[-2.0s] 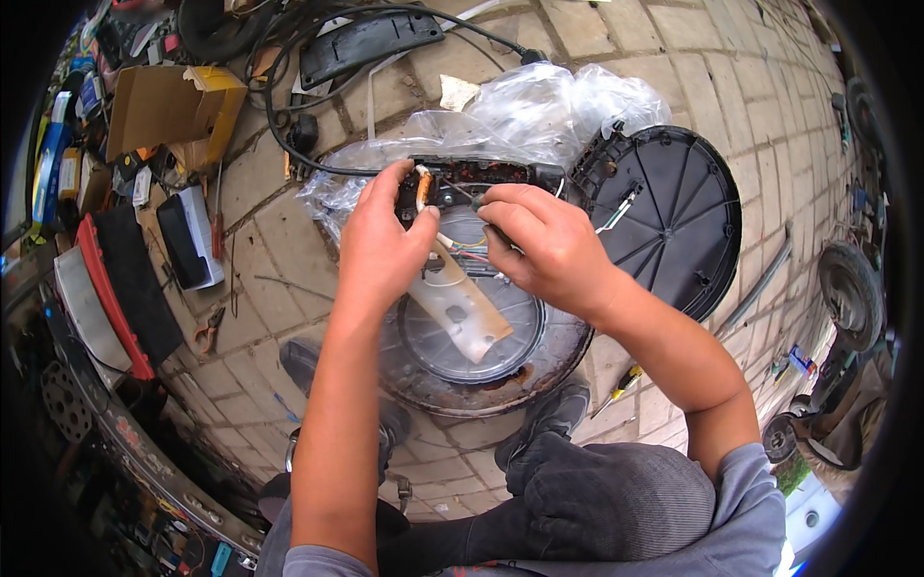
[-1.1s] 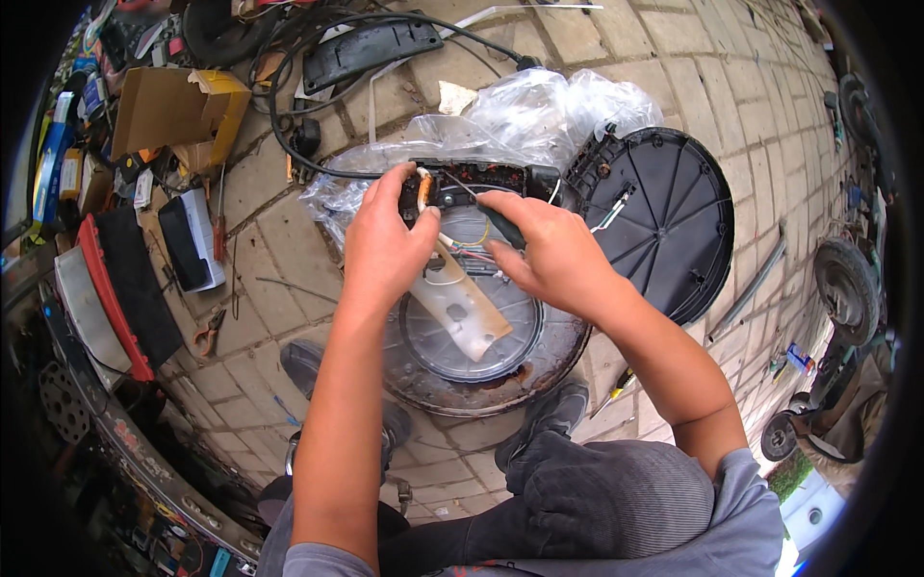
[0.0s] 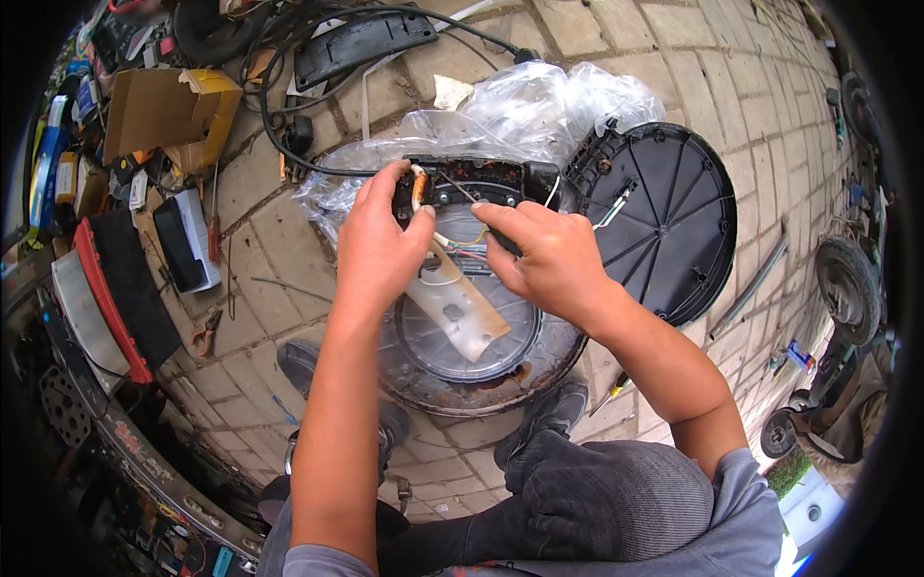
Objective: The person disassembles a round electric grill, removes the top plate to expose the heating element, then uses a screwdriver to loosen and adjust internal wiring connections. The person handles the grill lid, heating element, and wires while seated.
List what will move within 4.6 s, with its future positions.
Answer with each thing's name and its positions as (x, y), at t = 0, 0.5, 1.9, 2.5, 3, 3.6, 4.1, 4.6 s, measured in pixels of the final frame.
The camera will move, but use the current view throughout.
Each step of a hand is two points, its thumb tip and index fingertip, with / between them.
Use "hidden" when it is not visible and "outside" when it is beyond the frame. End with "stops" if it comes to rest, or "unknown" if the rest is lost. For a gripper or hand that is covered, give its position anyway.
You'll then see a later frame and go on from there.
green-handled screwdriver: (481, 209) (496, 195) (511, 182) (502, 196) (506, 195) (511, 199) (520, 186) (516, 200)
right hand: (492, 240)/(479, 211) (518, 232)/(505, 217) (522, 220)/(505, 189) (509, 228)/(499, 207) (518, 227)/(510, 207) (524, 227)/(516, 208) (528, 220)/(525, 195) (531, 226)/(528, 205)

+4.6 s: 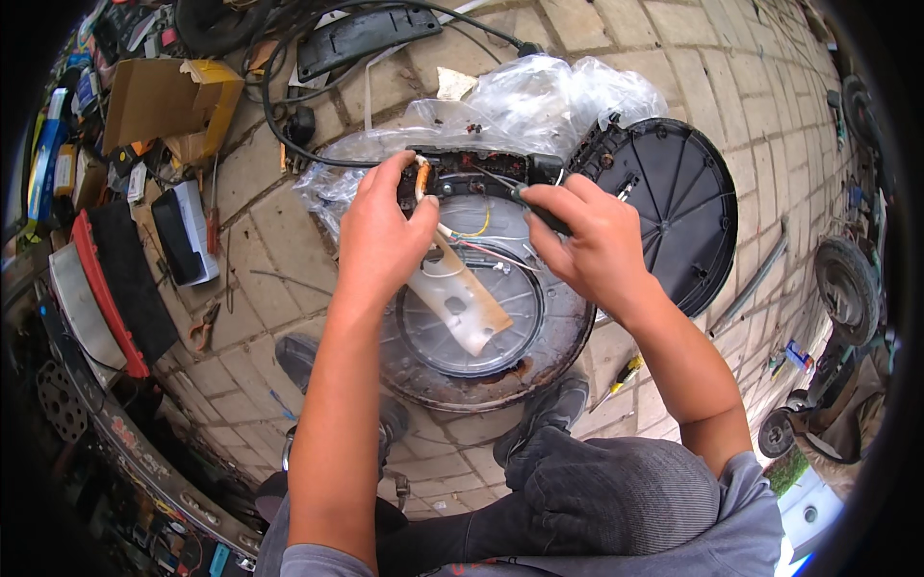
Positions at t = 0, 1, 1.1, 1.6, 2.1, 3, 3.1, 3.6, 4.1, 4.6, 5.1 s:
green-handled screwdriver: (521, 192) (523, 197) (522, 198) (522, 194) (525, 197) (555, 197) (547, 197) (557, 190) (553, 211) (556, 186) (575, 171)
right hand: (536, 218)/(533, 196) (531, 229)/(530, 206) (532, 224)/(531, 202) (532, 224)/(528, 203) (538, 225)/(536, 205) (561, 225)/(561, 204) (559, 222)/(556, 200) (563, 226)/(563, 203) (563, 234)/(559, 213) (564, 210)/(566, 191) (587, 195)/(597, 163)

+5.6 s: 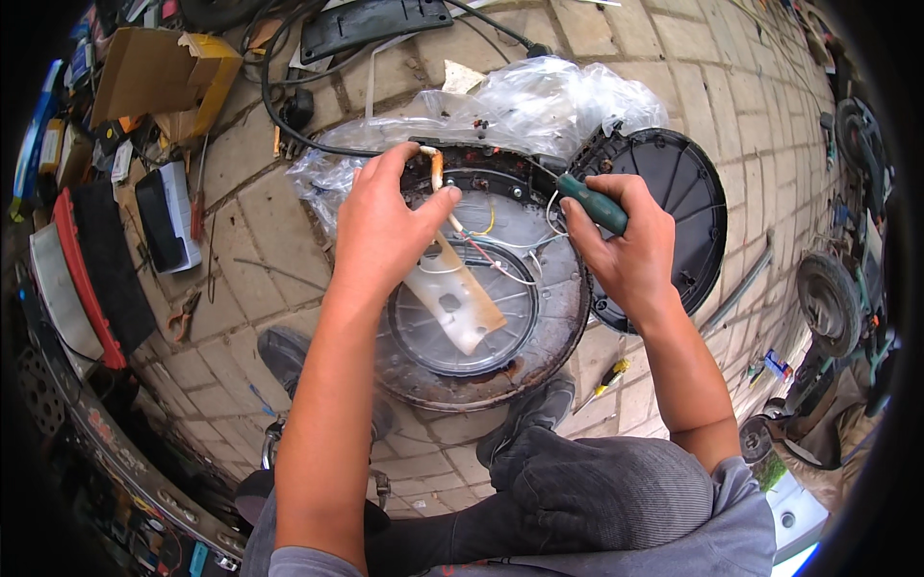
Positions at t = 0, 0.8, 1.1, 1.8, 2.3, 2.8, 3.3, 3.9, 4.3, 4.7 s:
green-handled screwdriver: (569, 185) (584, 133) (574, 147) (553, 180) (576, 155) (557, 195) (558, 180) (580, 145) (565, 179) (551, 204)
right hand: (563, 206)/(588, 185) (585, 116)/(594, 118) (571, 160)/(588, 136) (557, 203)/(564, 185) (586, 151)/(592, 139) (556, 223)/(570, 203) (560, 201)/(574, 178) (589, 145)/(602, 135) (565, 193)/(579, 172) (546, 232)/(552, 228)

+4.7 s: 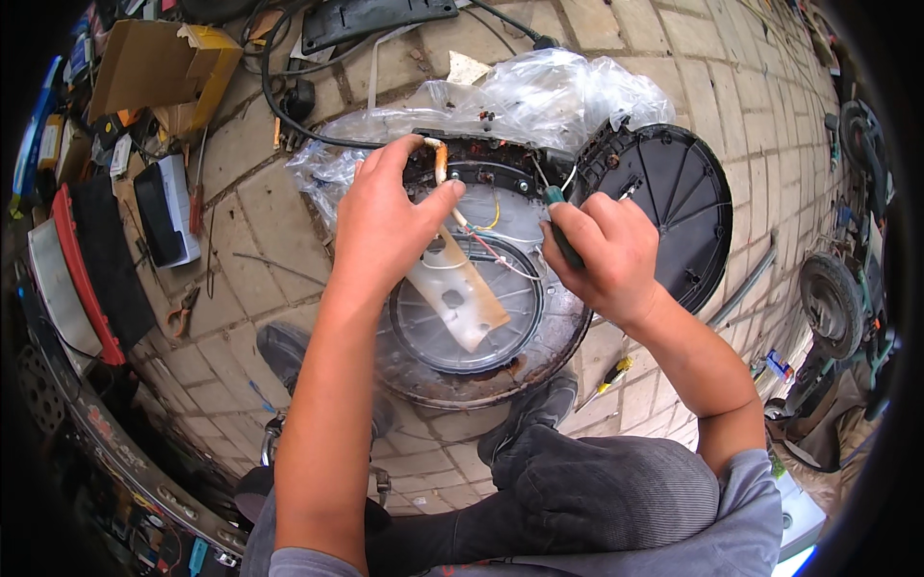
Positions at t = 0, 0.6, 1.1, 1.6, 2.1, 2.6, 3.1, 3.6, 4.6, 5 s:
green-handled screwdriver: (556, 199) (562, 196) (539, 186) (558, 182) (556, 185) (543, 192) (545, 202) (556, 181) (542, 188) (552, 189)
right hand: (551, 227)/(557, 223) (562, 224)/(568, 200) (538, 218)/(544, 199) (552, 215)/(561, 193) (549, 219)/(557, 201) (539, 227)/(546, 208) (543, 229)/(550, 211) (552, 217)/(560, 196) (541, 223)/(549, 202) (546, 225)/(555, 203)

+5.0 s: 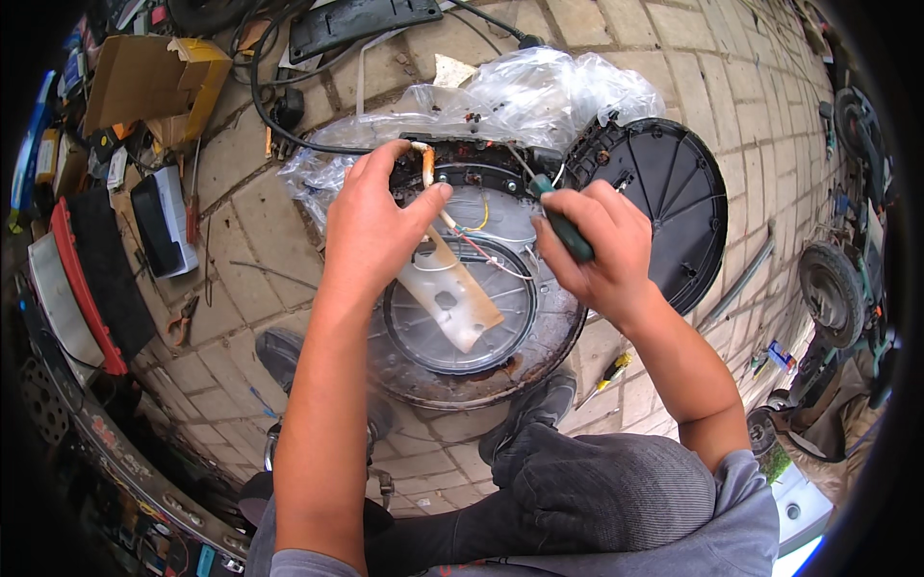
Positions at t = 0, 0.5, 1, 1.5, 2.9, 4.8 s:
green-handled screwdriver: (543, 188) (539, 179) (540, 181) (531, 189) (545, 178) (556, 173)
right hand: (538, 224)/(545, 202) (538, 215)/(546, 192) (545, 224)/(539, 203) (544, 235)/(531, 213) (550, 219)/(546, 194) (554, 208)/(562, 185)

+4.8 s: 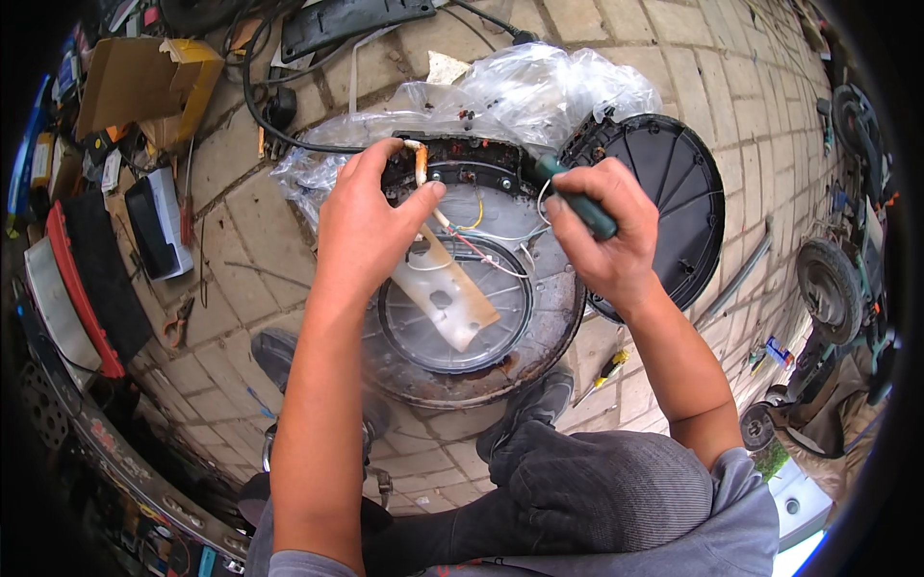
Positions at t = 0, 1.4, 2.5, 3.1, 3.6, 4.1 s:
green-handled screwdriver: (552, 170) (555, 169) (540, 191) (542, 203) (548, 204) (561, 170)
right hand: (549, 206)/(558, 182) (553, 200)/(558, 179) (545, 223)/(546, 205) (536, 240)/(538, 222) (543, 236)/(548, 218) (568, 181)/(578, 174)

